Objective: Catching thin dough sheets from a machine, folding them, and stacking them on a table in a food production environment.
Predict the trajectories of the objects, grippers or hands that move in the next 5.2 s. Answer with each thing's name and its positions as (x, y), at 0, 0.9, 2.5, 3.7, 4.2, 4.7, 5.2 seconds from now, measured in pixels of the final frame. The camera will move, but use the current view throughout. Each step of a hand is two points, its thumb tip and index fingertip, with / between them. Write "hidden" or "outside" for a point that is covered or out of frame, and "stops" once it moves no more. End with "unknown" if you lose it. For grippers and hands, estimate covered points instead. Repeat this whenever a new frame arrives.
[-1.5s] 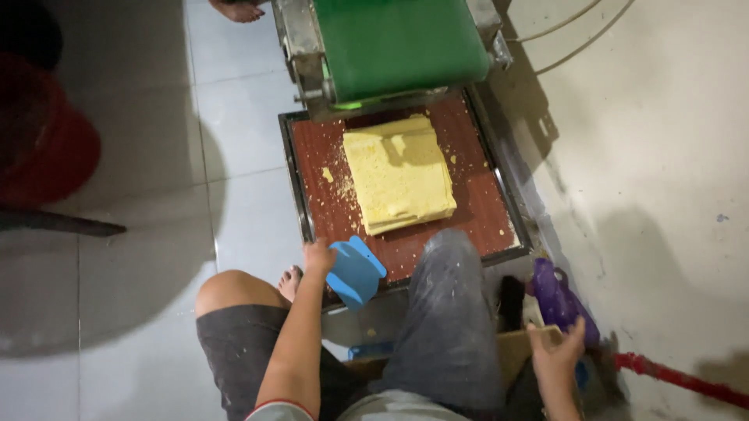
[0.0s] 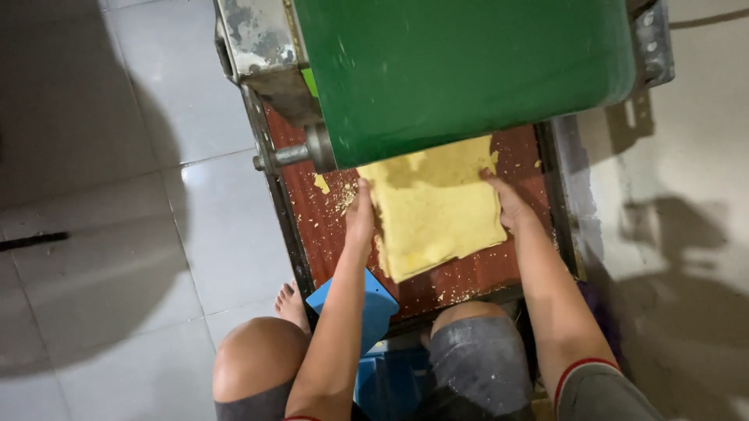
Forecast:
folded stack of yellow dough: (435, 205) (424, 219) hidden hidden hidden hidden hidden
left hand: (362, 175)/(373, 192) (366, 202)/(367, 204) unknown
right hand: (481, 169)/(474, 174) (461, 179)/(455, 192) unknown

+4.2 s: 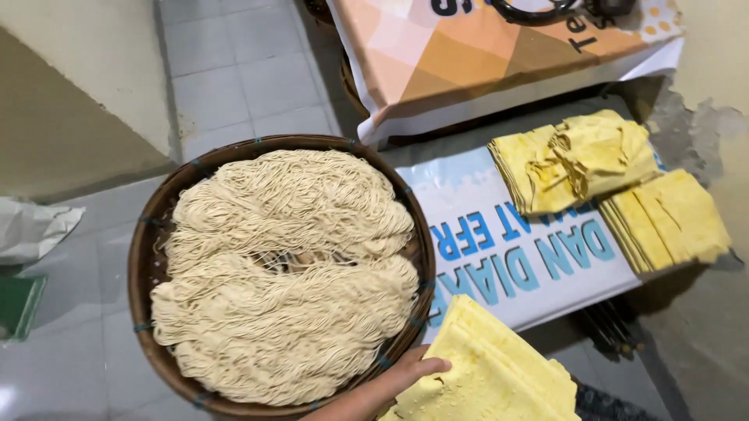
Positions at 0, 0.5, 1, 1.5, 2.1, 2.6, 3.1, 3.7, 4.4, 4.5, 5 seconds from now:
folded stack of yellow dough: (491, 372) (541, 275) (495, 247) (490, 250) (492, 248) (492, 248) (492, 248) hidden hidden hidden hidden
left hand: (449, 355)/(449, 352) (496, 272)/(489, 273) (469, 254)/(447, 261) (465, 251)/(442, 262) (439, 287)/(433, 289) (422, 356)/(422, 352) outside outside outside outside outside

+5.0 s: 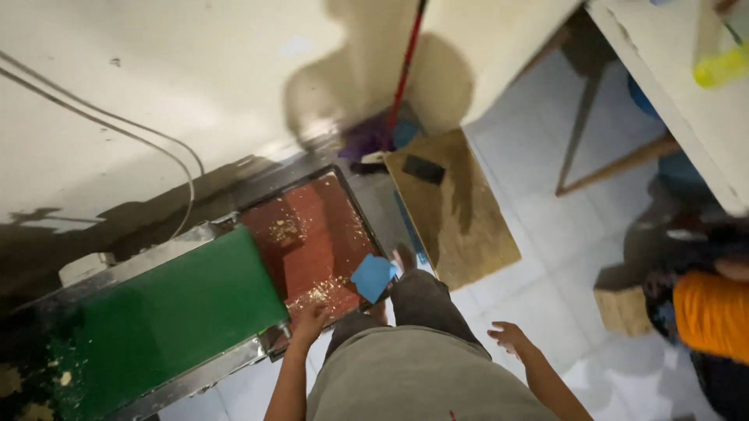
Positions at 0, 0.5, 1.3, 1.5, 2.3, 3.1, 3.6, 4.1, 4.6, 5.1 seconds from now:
blue plastic dough scraper: (373, 277) (373, 277) (373, 277) (373, 273) (357, 264) (296, 187) (319, 188) (327, 176) (280, 192) (312, 231)
pile of yellow dough scraps: hidden hidden (185, 308) (185, 308) (185, 308) (185, 308) (234, 261) (304, 261) (298, 252) (310, 248)
left hand: (330, 307)/(330, 300) (343, 288)/(338, 286) (381, 287)/(383, 290) (368, 284)/(364, 292) (354, 275)/(349, 277) (277, 305)/(270, 311) (254, 274)/(232, 292) (262, 227)/(242, 224) (310, 290)/(298, 306) (308, 262)/(296, 266)
right hand: (485, 330)/(491, 323) (462, 186)/(460, 180) (371, 227)/(366, 229) (364, 252)/(359, 253) (357, 254)/(329, 257) (308, 187)/(309, 178) (329, 189)/(333, 186) (336, 178)/(338, 176) (293, 191)/(287, 190) (323, 222)/(325, 219)

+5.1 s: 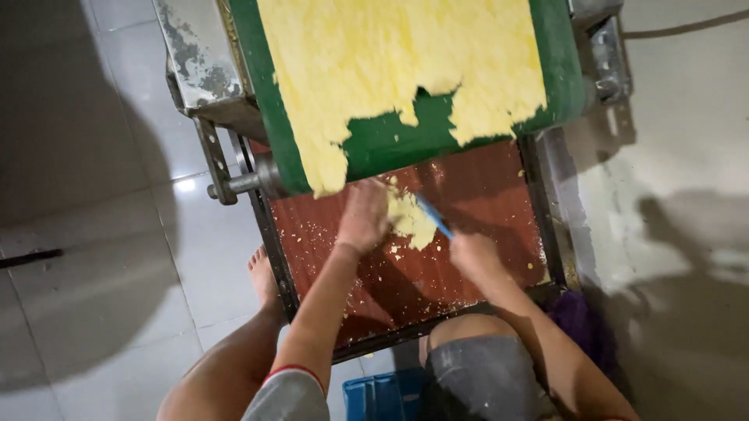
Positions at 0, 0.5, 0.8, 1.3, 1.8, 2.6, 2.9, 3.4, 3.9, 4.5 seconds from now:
blue plastic dough scraper: (433, 216) (416, 218) (404, 219) (373, 223) (464, 221) (488, 267) (443, 265) (426, 255) (466, 257) (468, 255)
long yellow dough sheet: (398, 64) (398, 64) (398, 64) (398, 64) (398, 64) (398, 64) (398, 64) (398, 64) (412, 132) (406, 137)
pile of yellow dough scraps: (410, 218) (404, 228) (393, 243) (408, 249) (419, 249) (422, 274) (430, 282) (425, 267) (455, 265) (457, 264)
left hand: (386, 212)/(382, 186) (347, 227)/(323, 204) (325, 234)/(307, 212) (318, 254)/(295, 235) (414, 277)/(397, 237) (419, 301)/(411, 241) (436, 293)/(419, 239) (448, 287)/(432, 242) (356, 224)/(336, 212) (357, 232)/(348, 238)
right hand: (452, 250)/(456, 253) (431, 181)/(426, 179) (422, 225)/(403, 218) (382, 243)/(371, 221) (476, 255)/(472, 247) (490, 282)/(499, 268) (440, 281)/(449, 272) (428, 279)/(427, 271) (481, 277)/(477, 270) (479, 275)/(477, 267)

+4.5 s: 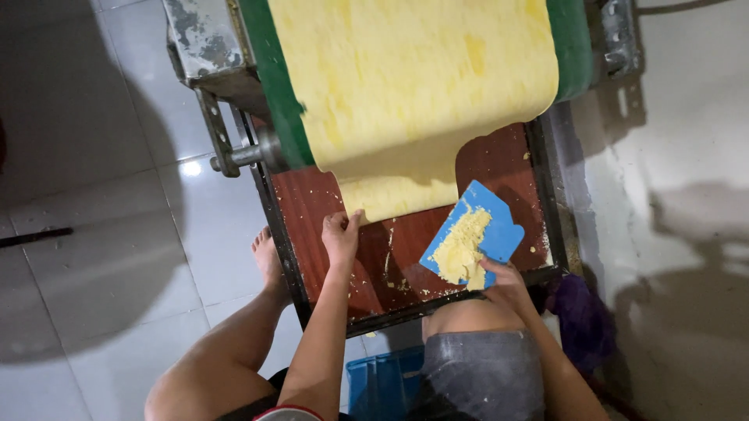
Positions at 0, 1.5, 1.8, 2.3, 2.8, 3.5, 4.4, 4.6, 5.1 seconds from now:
blue plastic dough scraper: (472, 237) (511, 225) (470, 260) (465, 260) (465, 210) (483, 257) stops
long yellow dough sheet: (412, 111) (413, 110) (413, 110) (413, 110) (413, 110) (413, 110) (409, 77) (413, 79) (415, 97)
left hand: (361, 213)/(353, 220) (395, 312)/(372, 259) (434, 266)/(421, 235) (460, 285)/(457, 253) (337, 193)/(325, 177) (304, 233)/(301, 232) (352, 170)/(340, 173) (345, 175)/(342, 164) (380, 181)/(354, 159)
right hand: (483, 257)/(481, 250) (525, 235)/(535, 230) (476, 274)/(487, 265) (465, 278)/(467, 267) (479, 217)/(483, 203) (508, 212)/(521, 198) (457, 155)/(473, 149) (462, 146)/(479, 140) (491, 143)/(508, 119)

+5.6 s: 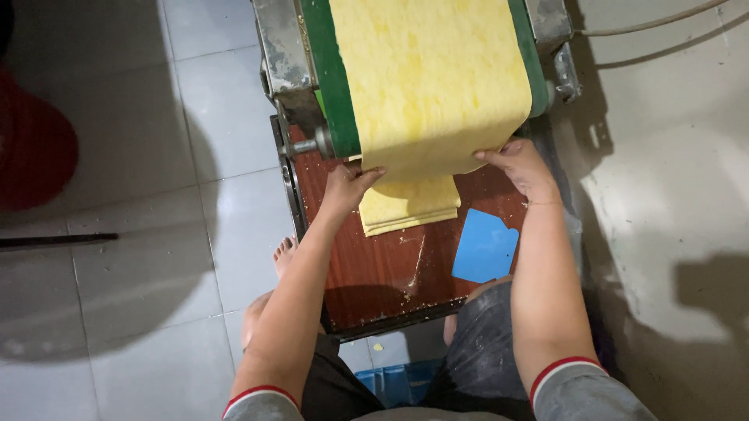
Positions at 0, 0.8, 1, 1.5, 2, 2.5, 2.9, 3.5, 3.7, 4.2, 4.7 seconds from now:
long yellow dough sheet: (428, 115) (427, 122) (428, 121) (427, 123) (430, 119) (429, 126) stops
left hand: (384, 177)/(379, 181) (377, 215)/(364, 211) (376, 224)/(363, 224) (374, 224)/(351, 198) (382, 174)/(365, 164) (392, 173)/(383, 164) (382, 196)/(371, 197) (383, 220)/(367, 214) (382, 228)/(364, 224) (373, 208)/(356, 196) (388, 175)/(367, 159)
right hand: (468, 155)/(476, 150) (451, 196)/(466, 199) (450, 201)/(462, 205) (441, 197)/(469, 179) (471, 146)/(485, 136) (468, 159)/(474, 147) (455, 183)/(461, 175) (458, 219)/(460, 208) (459, 219)/(460, 209) (456, 194)/(477, 189) (481, 150)/(490, 127)

